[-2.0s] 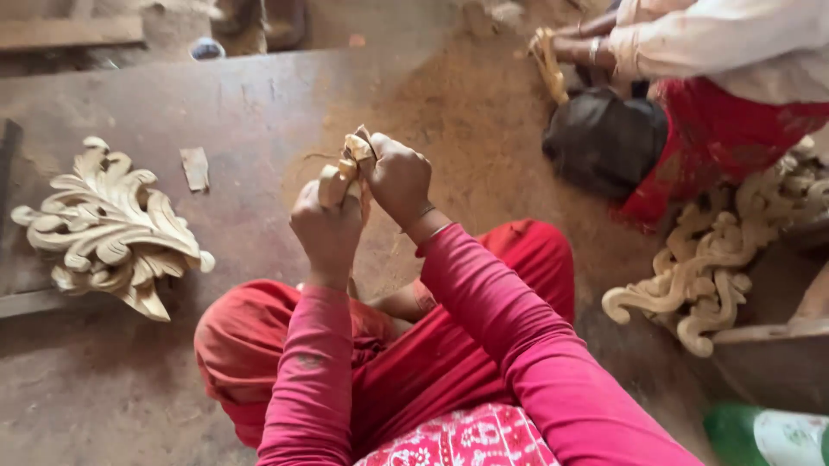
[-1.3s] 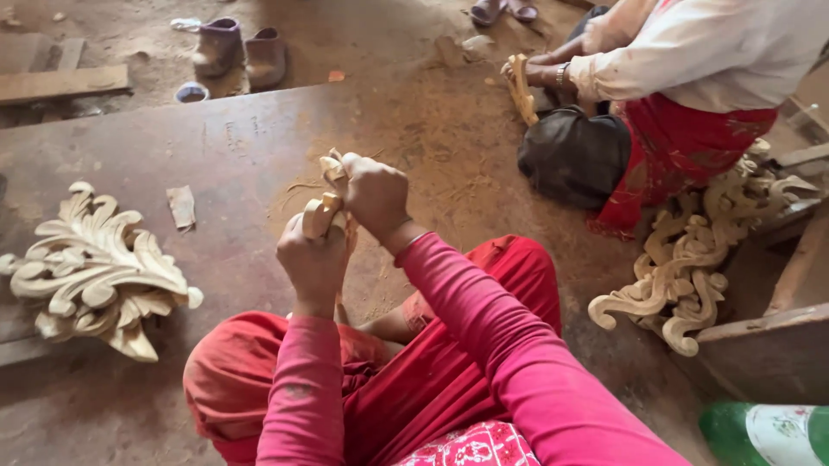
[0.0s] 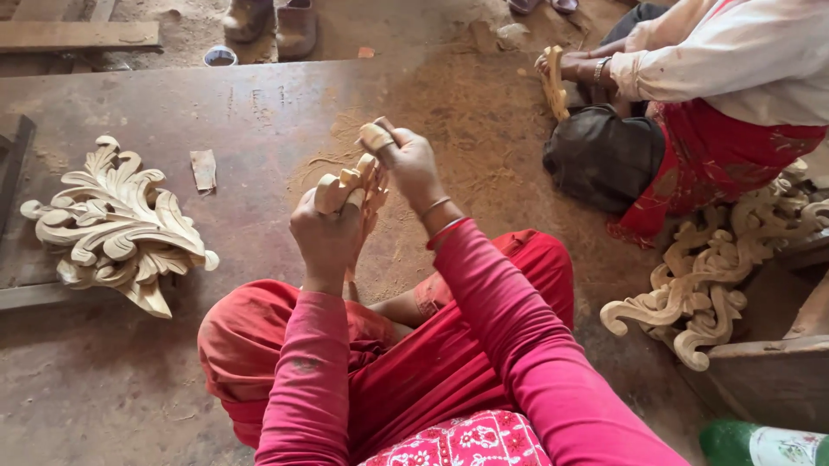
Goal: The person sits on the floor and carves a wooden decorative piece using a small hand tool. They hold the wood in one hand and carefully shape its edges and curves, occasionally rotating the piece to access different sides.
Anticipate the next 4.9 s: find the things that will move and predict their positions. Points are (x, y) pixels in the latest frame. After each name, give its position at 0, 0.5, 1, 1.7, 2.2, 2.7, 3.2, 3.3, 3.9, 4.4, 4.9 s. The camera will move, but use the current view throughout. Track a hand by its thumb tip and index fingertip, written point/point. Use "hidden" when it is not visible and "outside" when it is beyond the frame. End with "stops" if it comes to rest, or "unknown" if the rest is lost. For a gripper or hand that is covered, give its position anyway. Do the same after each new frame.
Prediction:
carved wooden openwork panel: (355, 190) (346, 185) (343, 189) (356, 203) (347, 215) (376, 216) (367, 228) (367, 235) (389, 243) (384, 253) (386, 261)
folded dark sandpaper: (385, 140) (368, 147) (357, 140) (391, 166) hidden hidden hidden hidden hidden hidden hidden
left hand: (353, 192)/(347, 185) (355, 186)/(345, 184) (353, 192)/(348, 185) (349, 207)/(337, 199) (346, 216)/(346, 203) (380, 229)/(377, 216) (366, 246)/(365, 227) (372, 253)/(372, 239) (394, 254)/(391, 235) (388, 263)/(383, 242) (386, 273)/(384, 253)
right hand: (367, 140)/(367, 147) (354, 134)/(364, 144) (349, 143)/(364, 158) (393, 149)/(388, 168) (353, 164)/(353, 162) (374, 171)/(373, 180) (359, 180)/(366, 183) (370, 179)/(383, 197) (371, 181)/(382, 210) (378, 205)/(387, 210) (370, 180)/(385, 212)

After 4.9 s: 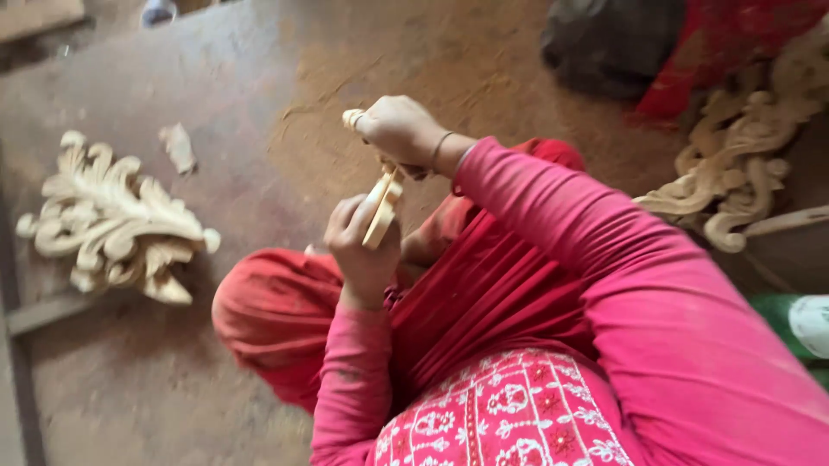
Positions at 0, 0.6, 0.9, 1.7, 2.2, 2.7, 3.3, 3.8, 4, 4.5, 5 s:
carved wooden openwork panel: (386, 201) (347, 204) (348, 169) (374, 184) (356, 205) (350, 210) (362, 181) (315, 174) (316, 174) (339, 182) (351, 155)
folded dark sandpaper: hidden (371, 157) (396, 122) (401, 169) (386, 171) (335, 164) (409, 136) (394, 188) (385, 185) (357, 131) (362, 106)
left hand: (390, 214)/(381, 193) (339, 234)/(329, 208) (341, 205)/(333, 193) (382, 196)/(368, 170) (363, 222)/(350, 194) (355, 228)/(345, 214) (331, 226)/(321, 213) (280, 204)/(269, 199) (289, 208)/(281, 202) (334, 205)/(326, 195) (352, 176)/(346, 160)
right hand: (350, 115)/(375, 148) (322, 89)/(324, 96) (390, 47)/(385, 89) (342, 135)/(359, 143) (326, 149)/(345, 163) (318, 134)/(330, 163) (427, 79)/(413, 105) (395, 152)/(382, 147) (390, 164)/(389, 143) (351, 118)/(344, 93) (344, 106)/(355, 91)

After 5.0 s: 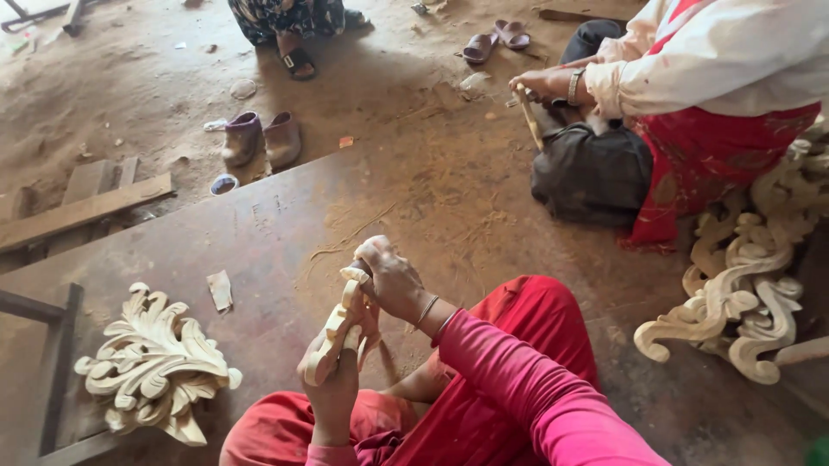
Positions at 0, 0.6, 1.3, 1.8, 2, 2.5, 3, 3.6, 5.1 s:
carved wooden openwork panel: (351, 315) (364, 309) (357, 309) (318, 323) (319, 321) (318, 312) (333, 301) (353, 289) (339, 307)
folded dark sandpaper: (364, 269) hidden hidden (366, 304) (354, 300) (340, 285) (349, 269) (373, 262) (360, 287)
left hand: (351, 333)/(347, 319) (359, 340)/(356, 318) (352, 337)/(353, 317) (309, 339)/(307, 331) (311, 336)/(305, 328) (318, 323)/(315, 315) (332, 314)/(327, 311) (349, 303)/(347, 289) (333, 315)/(326, 313)
right hand: (348, 272)/(359, 257) (358, 258)/(369, 266) (351, 265)/(358, 263) (354, 276)/(345, 273) (356, 281)/(347, 270) (328, 283)/(332, 275) (349, 271)/(343, 256) (364, 254)/(363, 249) (346, 272)/(351, 273)

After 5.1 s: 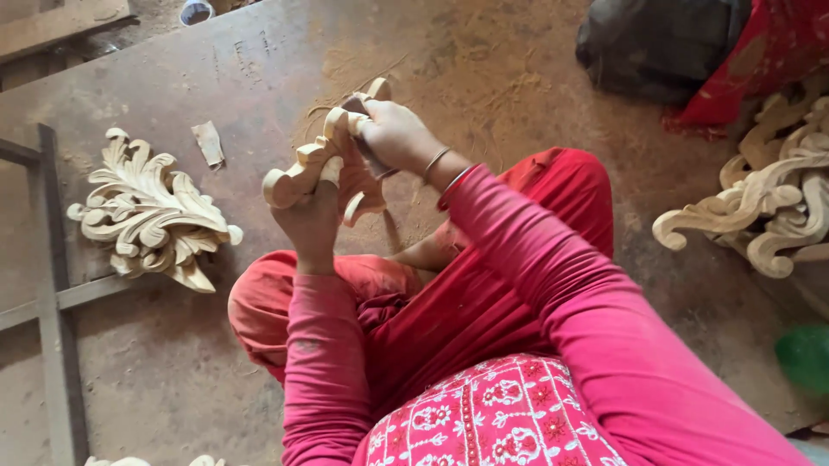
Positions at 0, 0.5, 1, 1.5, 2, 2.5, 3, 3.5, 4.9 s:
carved wooden openwork panel: (341, 158) (332, 163) (348, 156) (362, 152) (340, 159) (342, 150) (352, 154) (348, 141) (357, 144)
folded dark sandpaper: (365, 140) (392, 154) (367, 106) (379, 86) (361, 106) (366, 79) (362, 86) hidden (385, 110)
left hand: (334, 166)/(326, 163) (310, 175)/(301, 163) (348, 169)/(343, 158) (351, 178)/(346, 162) (343, 168)/(333, 159) (333, 168)/(330, 161) (349, 166)/(344, 158) (354, 163)/(346, 153) (346, 148)/(337, 159)
right hand: (349, 119)/(354, 122) (383, 138)/(380, 134) (353, 101)/(362, 90) (363, 93)/(368, 84) (350, 96)/(351, 87) (342, 79)/(345, 87) (353, 82)/(362, 91) (359, 79)/(366, 86) (390, 87)/(376, 94)

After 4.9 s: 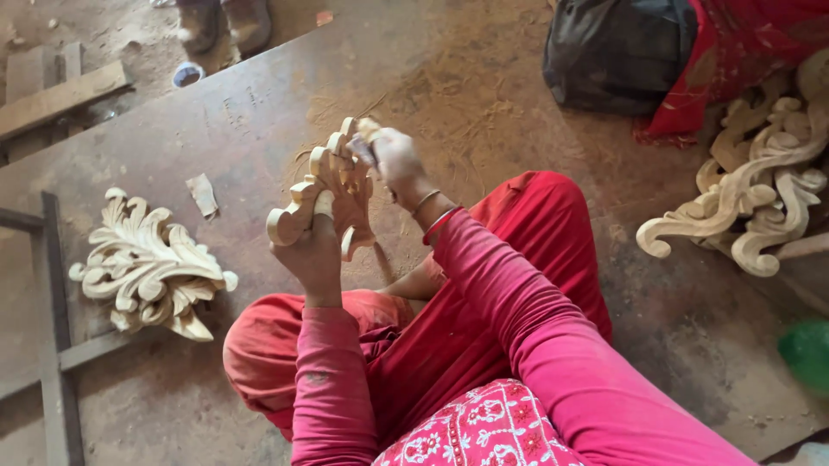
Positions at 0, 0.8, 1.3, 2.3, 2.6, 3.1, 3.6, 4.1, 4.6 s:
carved wooden openwork panel: (335, 188) (333, 192) (325, 181) (297, 227) (286, 239) (287, 228) (317, 211) (332, 194) (323, 203)
folded dark sandpaper: (363, 151) (339, 132) (355, 166) (380, 221) (366, 233) (354, 234) (312, 172) (342, 164) (329, 162)
left hand: (325, 193)/(318, 204) (331, 199)/(323, 197) (319, 204)/(315, 190) (252, 242)/(239, 238) (245, 256)/(236, 251) (251, 250)/(244, 241) (305, 219)/(300, 206) (319, 218)/(320, 195) (323, 202)/(320, 194)
right hand: (366, 131)/(353, 138) (335, 123)/(345, 135) (333, 146)/(337, 134) (377, 204)/(368, 198) (366, 226)/(359, 207) (350, 242)/(332, 219) (319, 174)/(303, 157) (350, 156)/(330, 137) (335, 163)/(312, 146)

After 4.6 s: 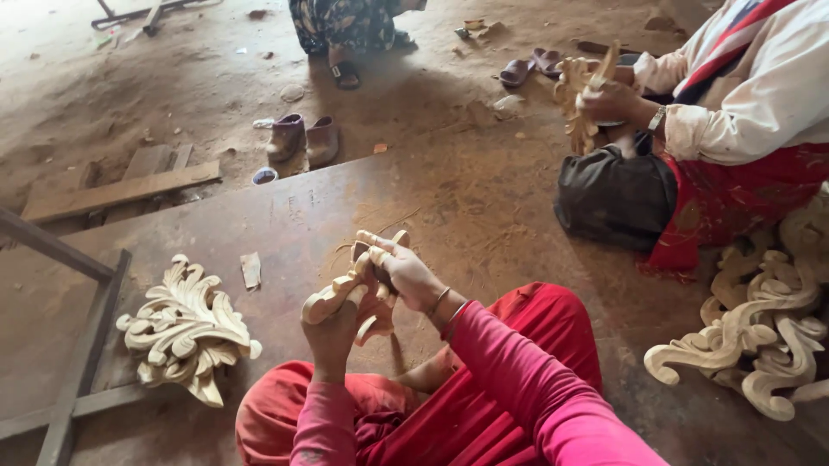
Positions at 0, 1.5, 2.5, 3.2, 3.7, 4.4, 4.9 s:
carved wooden openwork panel: (359, 290) (363, 283) (403, 296) (358, 340) (370, 327) (385, 299) (376, 316)
folded dark sandpaper: (368, 259) (383, 267) (459, 315) (443, 249) (425, 292) (418, 291) (411, 285)
left hand: (359, 290)/(357, 282) (348, 300)/(348, 288) (419, 371)/(402, 322) (295, 372)/(298, 353) (341, 351)/(339, 350) (368, 315)/(362, 299) (377, 343)/(367, 307)
right hand: (373, 260)/(357, 244) (385, 276)/(379, 251) (452, 322)/(432, 297) (458, 274)/(456, 273) (425, 293)/(428, 279) (403, 275)/(404, 281) (401, 281)/(397, 275)

